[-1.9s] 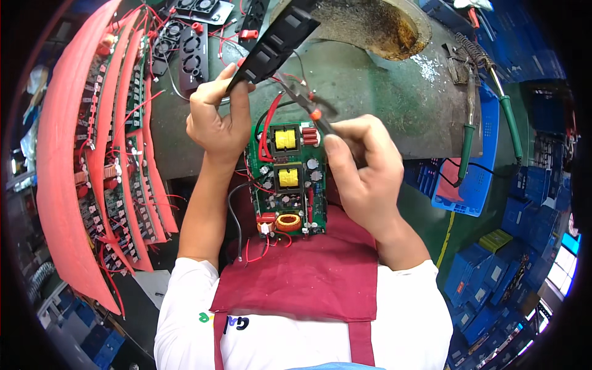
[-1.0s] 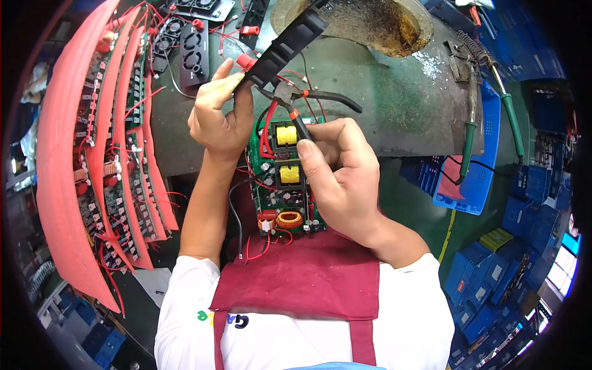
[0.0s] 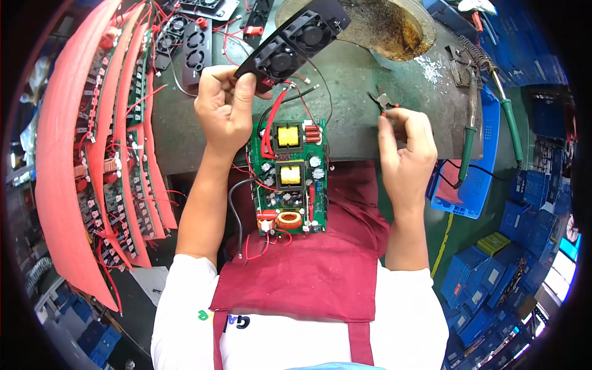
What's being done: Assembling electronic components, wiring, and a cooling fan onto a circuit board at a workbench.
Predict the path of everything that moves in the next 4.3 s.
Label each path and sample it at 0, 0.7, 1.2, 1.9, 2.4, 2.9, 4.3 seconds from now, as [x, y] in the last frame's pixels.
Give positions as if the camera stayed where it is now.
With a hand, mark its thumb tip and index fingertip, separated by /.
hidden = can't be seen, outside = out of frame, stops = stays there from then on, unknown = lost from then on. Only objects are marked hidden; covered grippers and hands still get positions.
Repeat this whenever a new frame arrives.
black dual-fan panel: [296, 44] [299, 48] [300, 45] [295, 44] [296, 47] [298, 62] [285, 55]
black and orange cutting pliers: [386, 105] [387, 106] [387, 106] [386, 106] [386, 106] [391, 105] [298, 102]
left hand: [250, 77]/[240, 76] [260, 81]/[247, 79] [263, 85]/[248, 81] [249, 80]/[236, 75] [249, 80]/[235, 74] [250, 84]/[231, 85] [250, 87]/[229, 89]
right hand: [384, 123]/[390, 115] [297, 95]/[301, 84] [290, 90]/[298, 83] [358, 94]/[362, 89] [392, 121]/[409, 128] [388, 130]/[390, 119] [309, 137]/[307, 115]

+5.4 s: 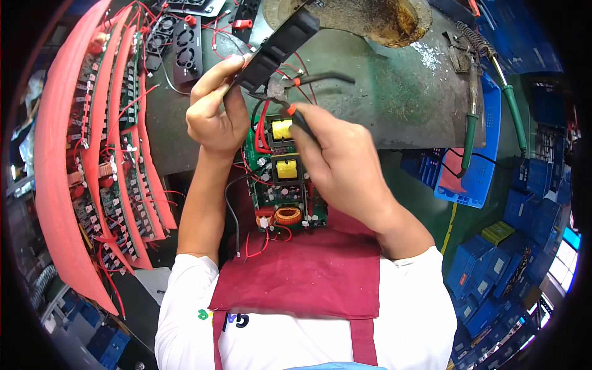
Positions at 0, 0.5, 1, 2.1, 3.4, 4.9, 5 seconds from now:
black dual-fan panel: [276, 50] [255, 45] [258, 46] [297, 49] [311, 60] [309, 67] [305, 81]
black and orange cutting pliers: [285, 94] [272, 106] [270, 102] [400, 94] stops
left hand: [237, 83]/[217, 86] [232, 86]/[208, 90] [231, 83]/[209, 85] [248, 70]/[244, 61] [249, 89]/[255, 85] [233, 115]/[241, 107] [247, 105]/[255, 102]
right hand: [295, 132]/[292, 111] [281, 150]/[270, 134] [277, 149]/[265, 139] [312, 102]/[295, 75] [346, 65]/[335, 42] [349, 73]/[338, 50] [344, 79]/[331, 57]

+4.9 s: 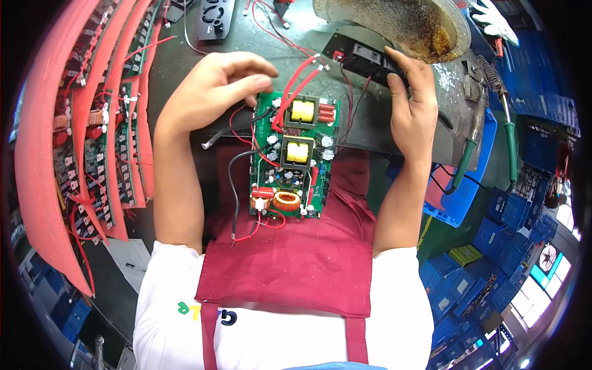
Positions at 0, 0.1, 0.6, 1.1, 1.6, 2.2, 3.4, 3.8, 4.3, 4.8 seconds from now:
black dual-fan panel: [364, 59] [355, 71] [353, 40] [337, 68] [338, 69] [338, 69] [334, 60] [330, 59] [335, 64] [335, 64]
left hand: [267, 84]/[274, 79] [285, 78]/[290, 78] [298, 89]/[304, 86] [291, 79]/[289, 80] [287, 75]/[288, 70] [283, 98]/[273, 91] [283, 88]/[287, 73] [288, 87]/[285, 73] [292, 88]/[291, 72] [292, 89]/[297, 79]
right hand: [391, 76]/[389, 52] [385, 81]/[379, 57] [376, 56]/[377, 35] [359, 76]/[354, 51] [384, 93]/[398, 67] [438, 156]/[436, 150] [341, 76]/[349, 48] [334, 73]/[342, 45] [462, 179]/[449, 178] [471, 186]/[455, 176]

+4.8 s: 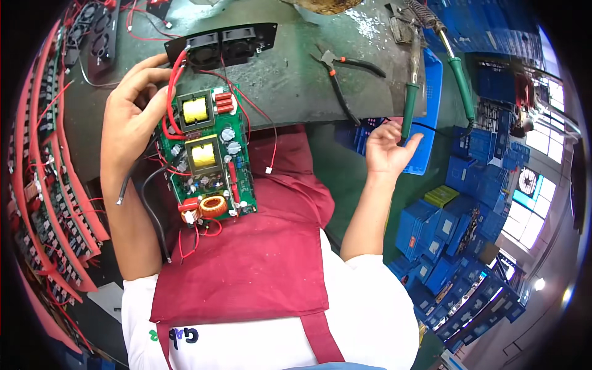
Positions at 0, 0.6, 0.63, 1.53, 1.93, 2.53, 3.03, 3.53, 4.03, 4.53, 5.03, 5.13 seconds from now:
large green-handled soldering iron: [412, 88] [407, 108] [404, 109] [235, 143] [239, 151] [236, 143] [234, 138] [222, 133] [215, 131] [223, 129] stops
green circuit board with wires: [204, 154] [192, 157] [192, 158] [179, 160] [168, 168] [178, 160] [177, 160] [160, 167] [170, 163] [162, 164] stops
left hand: [167, 90]/[172, 77] [157, 92]/[161, 77] [157, 93]/[161, 77] [146, 94]/[151, 79] [138, 113]/[143, 93] [147, 94]/[151, 83] [151, 97]/[155, 80] [135, 118]/[138, 91] [144, 100]/[148, 83] [136, 114]/[140, 92] unknown
right hand: [422, 132]/[401, 125] [419, 150]/[409, 131] [420, 151]/[409, 132] [255, 193]/[269, 141] [260, 203]/[274, 150] [256, 198]/[273, 143] [251, 189]/[269, 137] [233, 183]/[252, 131] [223, 178]/[247, 128] [226, 178]/[251, 125] [225, 166]/[246, 125] [226, 165]/[245, 124]

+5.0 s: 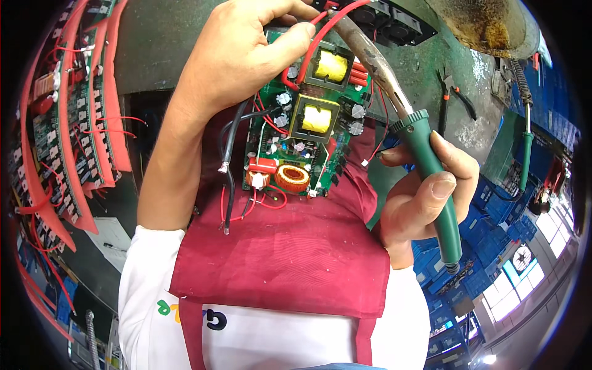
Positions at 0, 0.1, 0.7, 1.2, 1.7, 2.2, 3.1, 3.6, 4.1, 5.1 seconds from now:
large green-handled soldering iron: [412, 121] [414, 122] [411, 124] [411, 119] [413, 120] [408, 122] [410, 130] [407, 125] [397, 128] [399, 133]
right hand: [450, 181]/[432, 135] [449, 180]/[433, 134] [442, 180]/[429, 137] [450, 183]/[433, 133] [433, 173]/[429, 134] [418, 169]/[423, 136] [417, 178]/[423, 141] [418, 177]/[423, 140] [388, 181]/[408, 146] [377, 173]/[400, 150]

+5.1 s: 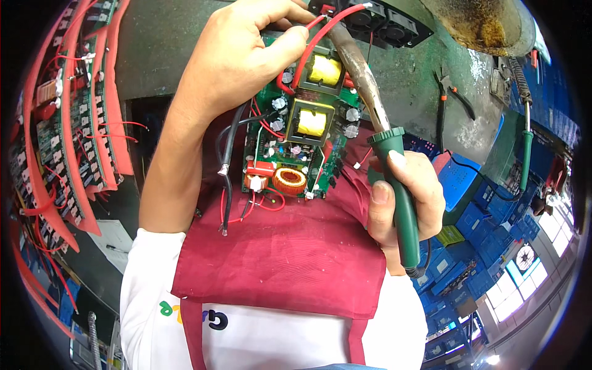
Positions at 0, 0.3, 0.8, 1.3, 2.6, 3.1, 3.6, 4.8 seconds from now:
large green-handled soldering iron: [387, 138] [387, 144] [384, 132] [386, 136] [492, 148] [494, 140] stops
green circuit board with wires: [304, 126] [304, 126] [306, 125] hidden [324, 125] [321, 129] [324, 129] [336, 121]
right hand: [366, 179]/[389, 156] [371, 184]/[394, 161] [371, 174]/[393, 150] [374, 178]/[396, 150] [486, 185]/[491, 155] [497, 173]/[492, 145] [449, 119]/[457, 119] [449, 120]/[458, 119]

